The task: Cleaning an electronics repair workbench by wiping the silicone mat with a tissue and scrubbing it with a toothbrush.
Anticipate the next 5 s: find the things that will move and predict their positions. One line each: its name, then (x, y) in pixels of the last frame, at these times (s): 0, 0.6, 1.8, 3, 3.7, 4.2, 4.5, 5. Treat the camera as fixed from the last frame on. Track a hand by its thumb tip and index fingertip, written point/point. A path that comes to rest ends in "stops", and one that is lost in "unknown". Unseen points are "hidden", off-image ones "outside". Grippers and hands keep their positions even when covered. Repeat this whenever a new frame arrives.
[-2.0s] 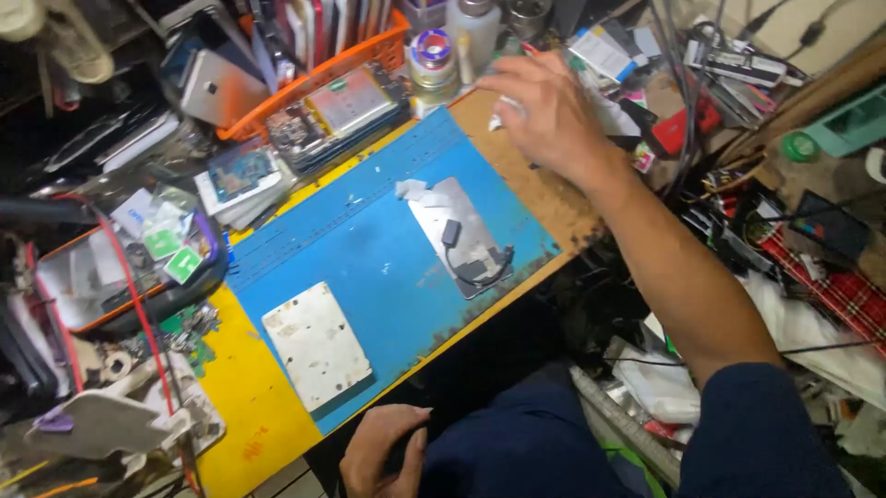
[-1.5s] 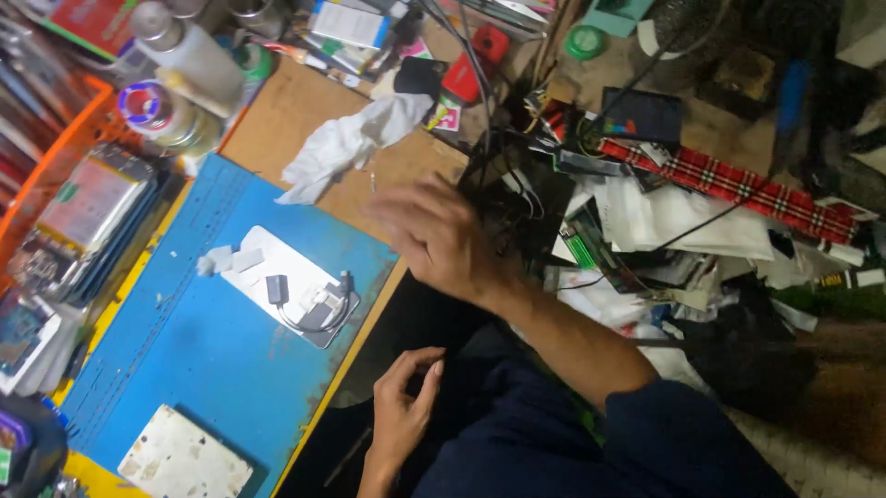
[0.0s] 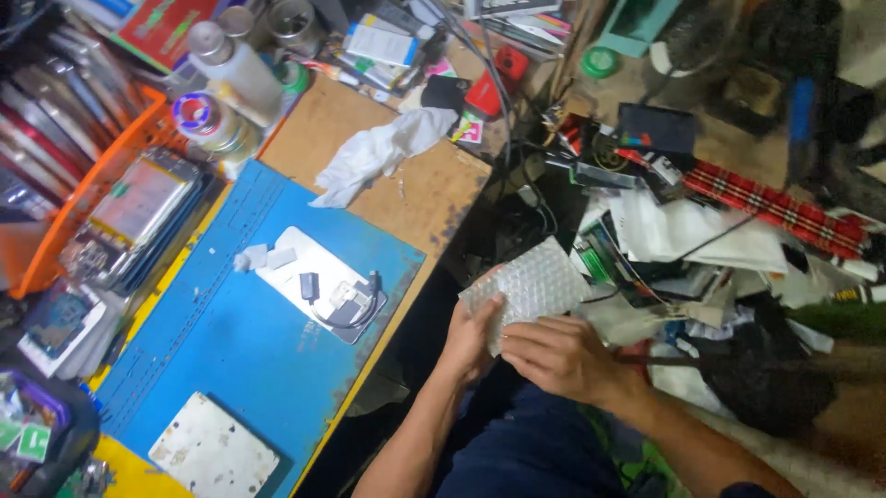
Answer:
crumpled white tissue: (379, 154) (307, 160) (412, 231) (289, 219) stops
bubble wrap pouch: (529, 288) (482, 251) (484, 266) (463, 284) (457, 311) (440, 332) (446, 324) (455, 307)
left hand: (498, 289)/(503, 270) (448, 278)/(459, 263) (465, 277)/(463, 267) (466, 301)/(463, 294) (442, 358)/(445, 347) (421, 335)/(438, 334) (422, 337)/(439, 338) (427, 331)/(446, 333)
right hand: (503, 351)/(494, 346) (344, 146)/(335, 152) (463, 211)/(448, 227) (470, 279)/(468, 276) (313, 281)/(314, 232) (339, 316)/(285, 270) (351, 309)/(300, 257) (355, 310)/(294, 261)

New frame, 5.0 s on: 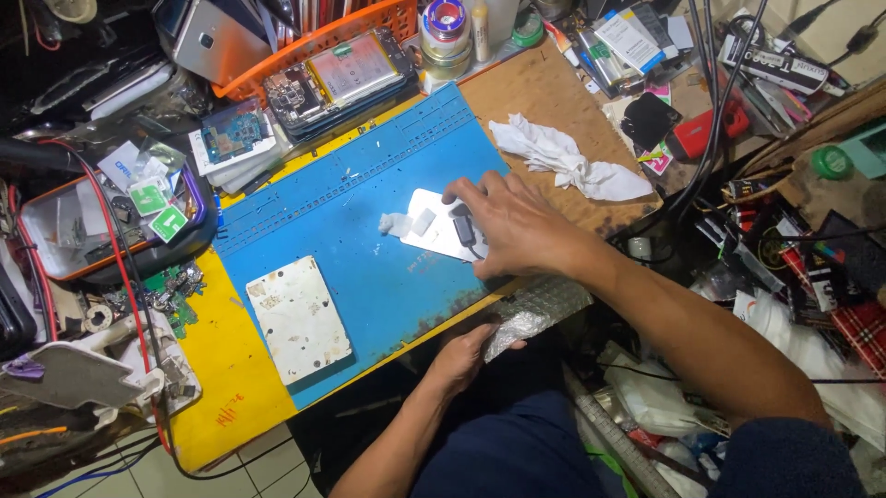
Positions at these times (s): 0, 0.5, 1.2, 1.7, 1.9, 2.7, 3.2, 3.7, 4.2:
crumpled white tissue: (568, 160) (568, 160) (568, 160) (550, 155) (532, 203) (545, 142) (499, 146) (382, 225) (429, 199)
bubble wrap pouch: (534, 313) (534, 316) (527, 314) (524, 316) (526, 317) (519, 319) (526, 313) (507, 325) (456, 354)
phone screen panel with black flex cable: (448, 228) (457, 226) (551, 91) stops
stained white rectangular block: (298, 318) (298, 318) (298, 318) (298, 318) (298, 318) (298, 318) (298, 318) (298, 318) (284, 332)
left hand: (499, 320)/(512, 331) (494, 323)/(512, 333) (486, 328)/(510, 337) (483, 330)/(508, 338) (484, 330)/(508, 338) (477, 330)/(493, 333) (484, 326)/(504, 329) (467, 338)/(485, 342) (436, 337)/(441, 326)
right hand: (482, 266)/(454, 196) (484, 267)/(455, 194) (557, 126)/(560, 86) (560, 176)/(560, 153) (545, 198)/(551, 186) (554, 145)/(545, 135) (541, 157)/(527, 152) (422, 222)/(406, 228) (325, 379)/(236, 309)

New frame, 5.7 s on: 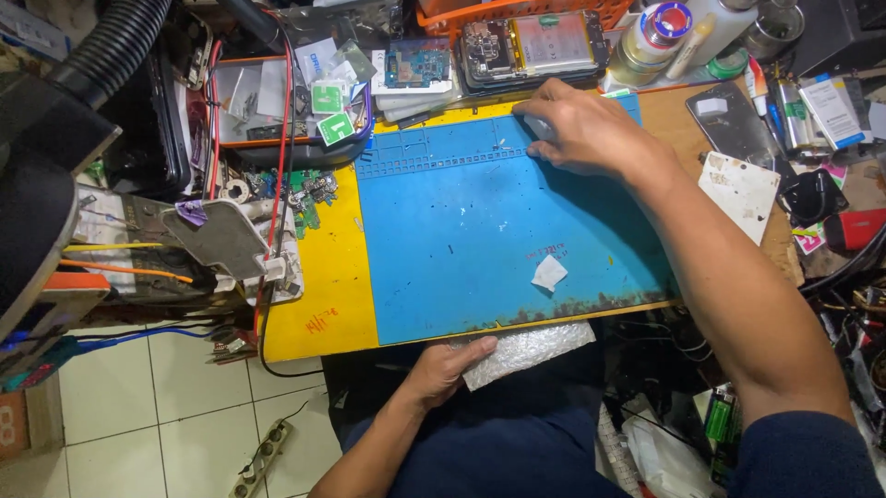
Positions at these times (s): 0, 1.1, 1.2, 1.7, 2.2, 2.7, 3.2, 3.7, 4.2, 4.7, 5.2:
crumpled white tissue: (540, 129) (556, 136) (556, 139) (431, 137) (380, 146) (379, 162) (434, 172) (515, 163) (553, 252) (551, 173) (551, 173)
bubble wrap pouch: (529, 351) (525, 357) (526, 356) (525, 357) (518, 354) (492, 356) (485, 355) (505, 358) stops
left hand: (491, 345)/(495, 346) (493, 339)/(498, 336) (488, 353)/(487, 325) (495, 348)/(495, 316) (480, 358)/(481, 329) (456, 354)/(459, 334) (449, 354)/(452, 329) (466, 357)/(472, 336) (476, 357)/(482, 338) (469, 356)/(472, 330) (468, 360)/(473, 338)
right hand: (534, 151)/(522, 109) (550, 143)/(540, 131) (551, 145)/(540, 138) (435, 148)/(420, 133) (399, 147)/(378, 143) (402, 172)/(386, 168) (446, 201)/(416, 186) (520, 198)/(491, 178) (559, 291)/(535, 265) (517, 228)/(517, 213) (492, 241)/(499, 237)

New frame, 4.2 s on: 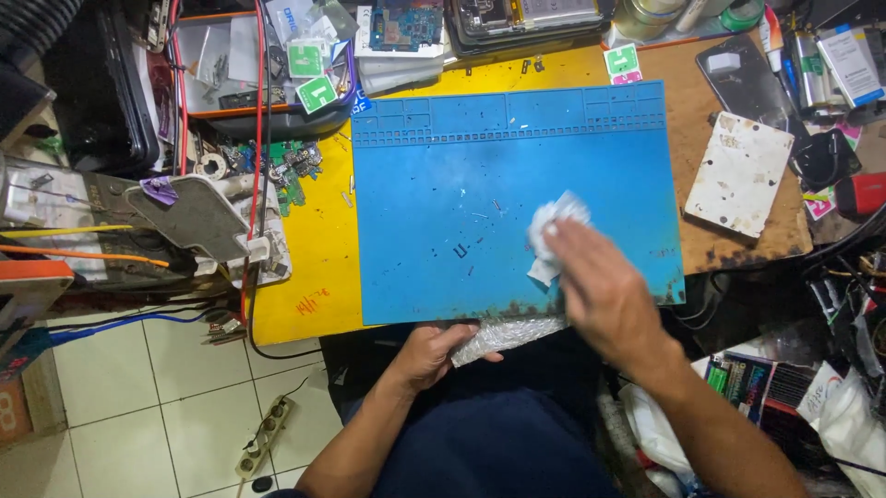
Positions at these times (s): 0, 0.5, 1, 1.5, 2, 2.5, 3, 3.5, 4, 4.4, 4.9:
crumpled white tissue: (556, 225) (554, 140) (554, 140) (554, 140) (554, 140) (554, 140) (554, 140) (548, 162) (455, 273) (475, 210) (507, 202)
bubble wrap pouch: (508, 336) (505, 332) (503, 335) (496, 336) (488, 334) (490, 332) (477, 332) (482, 331) (469, 341) (481, 337) (480, 337)
left hand: (475, 334)/(481, 315) (468, 333)/(471, 307) (467, 337)/(472, 315) (468, 334)/(472, 309) (461, 332)/(465, 307) (461, 331)/(465, 311) (451, 328)/(468, 319) (443, 342)/(447, 317) (452, 337)/(459, 307) (449, 340)/(456, 309) (440, 347)/(447, 320)
right hand: (563, 267)/(537, 240) (518, 201)/(518, 184) (492, 215)/(498, 211) (474, 232)/(496, 215) (493, 214)/(486, 206) (478, 227)/(497, 208) (317, 57)/(310, 45) (552, 166)/(538, 152) (496, 287)/(449, 296) (506, 219)/(486, 212) (538, 219)/(516, 202)

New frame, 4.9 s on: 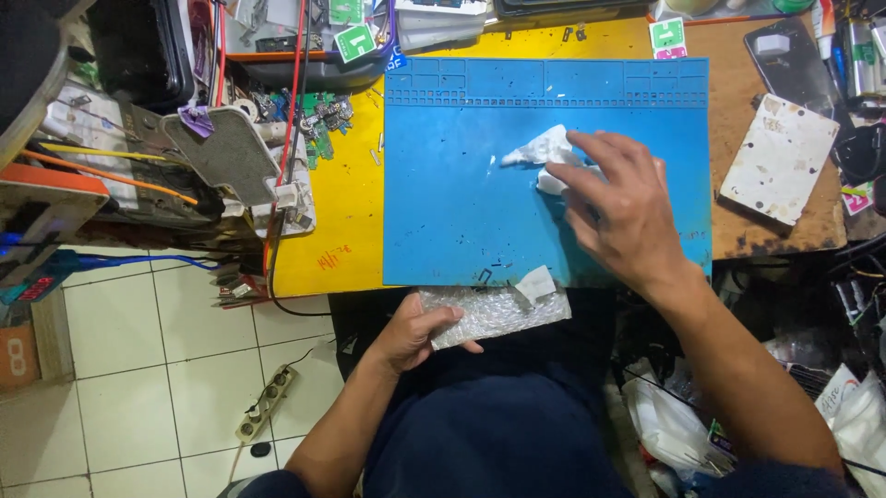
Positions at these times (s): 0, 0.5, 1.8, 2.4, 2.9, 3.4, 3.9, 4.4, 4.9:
left hand: (456, 318)/(463, 293) (460, 316)/(470, 292) (462, 315)/(475, 294) (465, 313)/(482, 299) (465, 312)/(485, 299) (467, 313)/(462, 336) (466, 315)/(440, 325) (465, 313)/(425, 327) (469, 312)/(485, 309)
right hand: (572, 190)/(551, 169) (500, 249)/(509, 256) (481, 180)/(488, 174) (453, 106)/(448, 102) (320, 23)/outside (333, 6)/outside (339, 18)/(331, 0) (343, 29)/(340, 29) (434, 107)/(423, 102)

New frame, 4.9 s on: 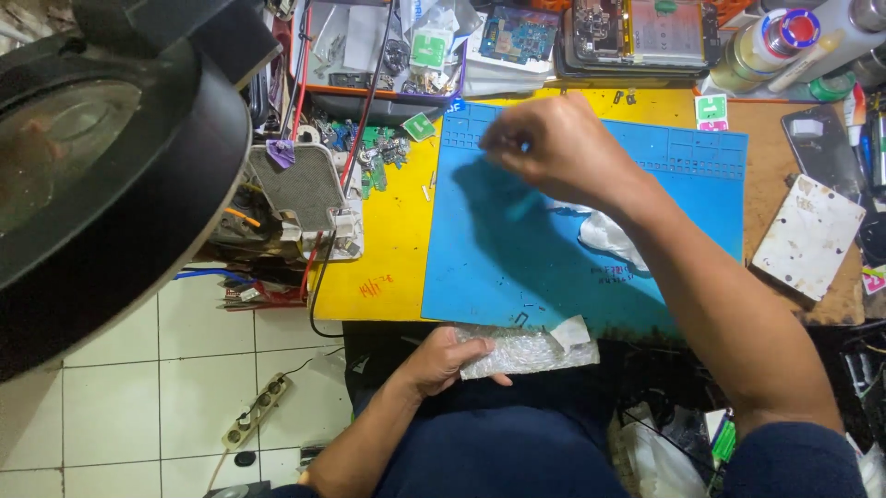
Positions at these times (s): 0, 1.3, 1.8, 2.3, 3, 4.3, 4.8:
crumpled white tissue: (605, 232) (605, 232) (605, 232) (605, 232) (605, 232) (719, 211) (736, 197)
right hand: (494, 154)/(484, 148) (572, 81)/(582, 75) (564, 96)/(563, 87) (464, 122)/(469, 111) (685, 135)/(684, 133) (699, 156)/(713, 148) (414, 57)/(416, 49)

